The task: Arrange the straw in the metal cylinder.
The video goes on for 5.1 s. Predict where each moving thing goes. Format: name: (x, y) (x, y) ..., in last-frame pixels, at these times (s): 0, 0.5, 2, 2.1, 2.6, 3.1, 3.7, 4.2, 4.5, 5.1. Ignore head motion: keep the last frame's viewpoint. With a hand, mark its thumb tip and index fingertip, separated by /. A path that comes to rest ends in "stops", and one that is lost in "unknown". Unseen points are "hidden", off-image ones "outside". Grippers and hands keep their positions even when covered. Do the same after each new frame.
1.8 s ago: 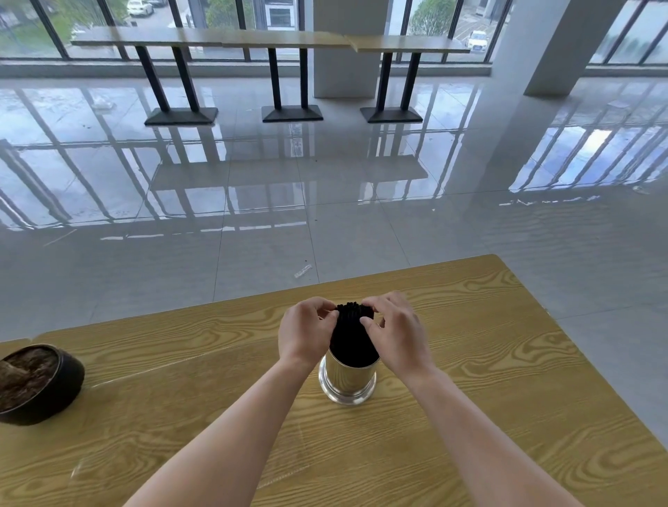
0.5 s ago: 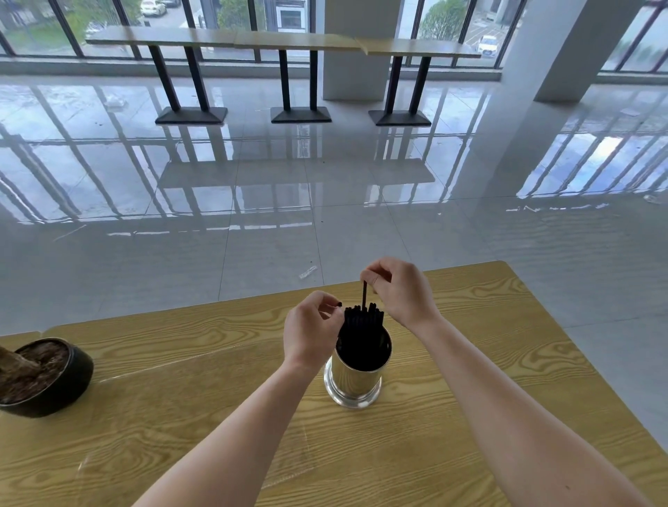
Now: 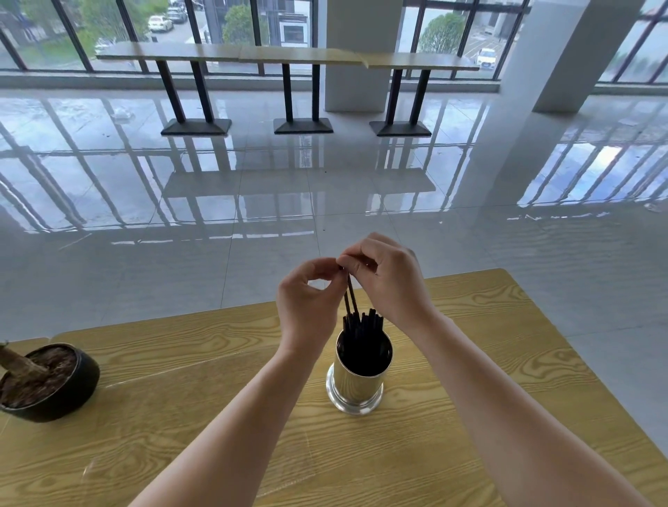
pair of black straws: (350, 299) (339, 290) (399, 314) (396, 318) hidden hidden hidden hidden hidden hidden
pair of black straws: hidden hidden hidden hidden hidden hidden (341, 323) (357, 299) (356, 286) (339, 270)
left hand: (345, 271)/(346, 264) (325, 259)/(320, 253) (344, 304)/(350, 312) (345, 304)/(349, 310) (345, 313)/(351, 317) (344, 309)/(350, 315) (340, 298)/(340, 301) (355, 273)/(355, 273) (350, 256)/(357, 248) (298, 241)/(297, 240)
right hand: (343, 257)/(343, 258) (357, 248)/(352, 239) (411, 282)/(406, 275) (402, 290)/(397, 285) (380, 323)/(375, 315) (374, 329)/(376, 315) (372, 311)/(366, 313) (359, 270)/(359, 264) (361, 252)/(355, 239) (381, 270)/(382, 255)

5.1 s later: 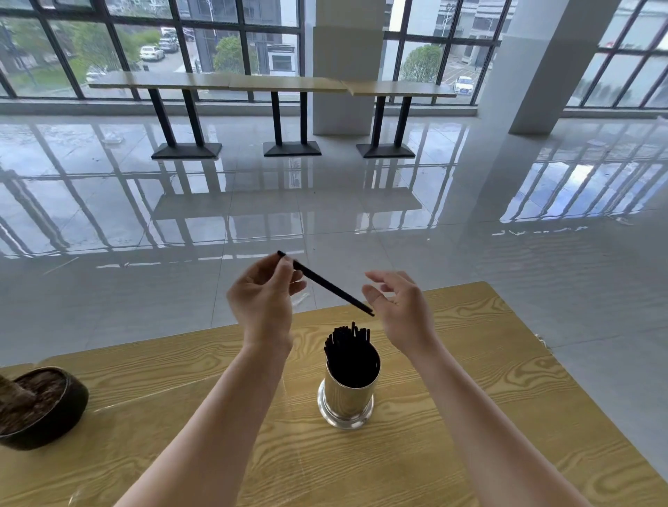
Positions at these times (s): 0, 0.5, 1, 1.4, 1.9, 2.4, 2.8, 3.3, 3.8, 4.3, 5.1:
pair of black straws: (327, 284) (331, 296) (361, 297) (381, 313) hidden hidden hidden hidden hidden hidden hidden
left hand: (288, 259)/(287, 258) (282, 301)/(282, 305) (314, 325)/(314, 325) (309, 351)/(309, 344) (333, 345)/(331, 342) (335, 344)/(329, 336) (336, 344)/(339, 337) (336, 345)/(337, 336) (346, 347)/(351, 343) (341, 350)/(346, 330) (335, 350)/(338, 331)
right hand: (366, 284)/(366, 270) (385, 290)/(381, 279) (395, 276)/(391, 271) (396, 281)/(397, 265) (362, 328)/(358, 316) (369, 339)/(375, 315) (362, 341)/(364, 321) (357, 341)/(358, 312) (357, 341)/(362, 348) (363, 340)/(360, 329) (362, 343)/(365, 321)

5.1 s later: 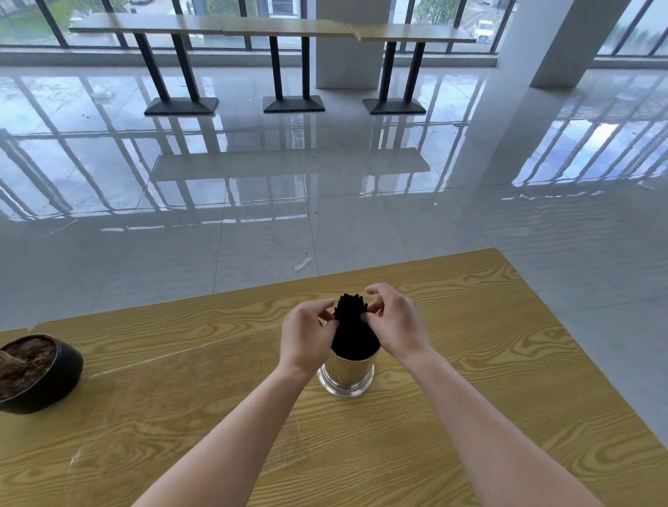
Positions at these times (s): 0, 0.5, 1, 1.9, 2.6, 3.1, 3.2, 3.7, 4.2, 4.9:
left hand: (334, 321)/(337, 301) (344, 339)/(346, 332) (344, 331)/(346, 326) (347, 314)/(346, 319) (344, 314)/(329, 283) (328, 310)/(331, 325) (324, 313)/(325, 332) (343, 329)/(323, 298) (340, 329)/(318, 299) (260, 344)/(241, 304)
right hand: (364, 314)/(367, 291) (364, 311)/(364, 290) (363, 310)/(363, 290) (357, 312)/(354, 306) (360, 313)/(365, 285) (357, 309)/(363, 297) (359, 310)/(366, 297) (352, 320)/(368, 298) (354, 324)/(373, 299) (298, 318)/(301, 294)

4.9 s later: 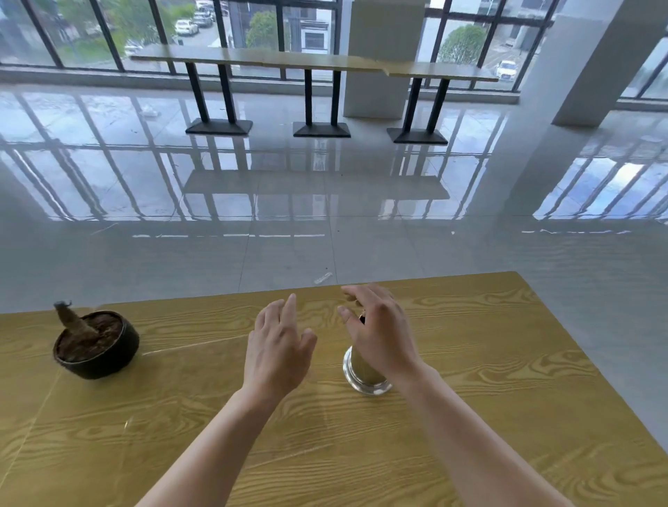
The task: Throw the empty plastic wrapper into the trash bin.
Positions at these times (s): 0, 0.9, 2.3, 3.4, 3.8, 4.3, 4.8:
clear plastic wrapper: (224, 392) (224, 407) (182, 420) (173, 418) (139, 477) outside outside
left hand: (305, 328)/(289, 294) (153, 456)/(108, 474) (111, 469)/(121, 497) (107, 489)/outside outside outside outside
right hand: (341, 306)/(344, 287) (302, 426)/(328, 414) (157, 506)/(153, 506) (194, 429)/(195, 429) (165, 497)/(170, 490) outside outside

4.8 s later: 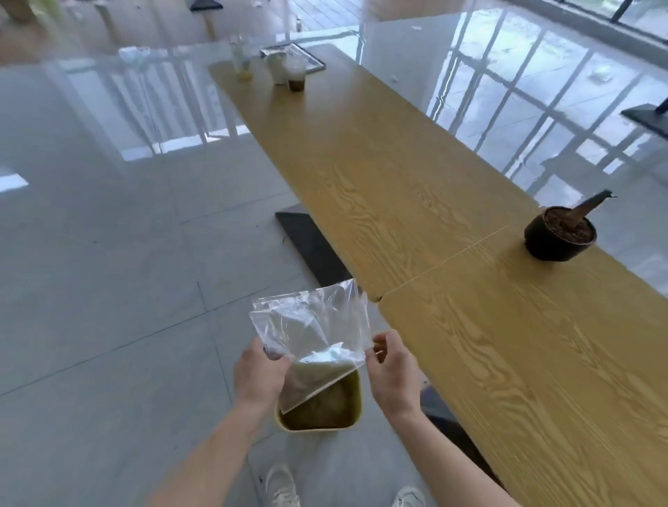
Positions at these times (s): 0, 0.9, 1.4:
clear plastic wrapper: (313, 337) (316, 388) (324, 393)
left hand: (292, 354)/(277, 353) (292, 393)/(290, 386) (300, 399)/(284, 380)
right hand: (366, 349)/(370, 343) (340, 408)/(340, 403) (336, 408)/(344, 403)

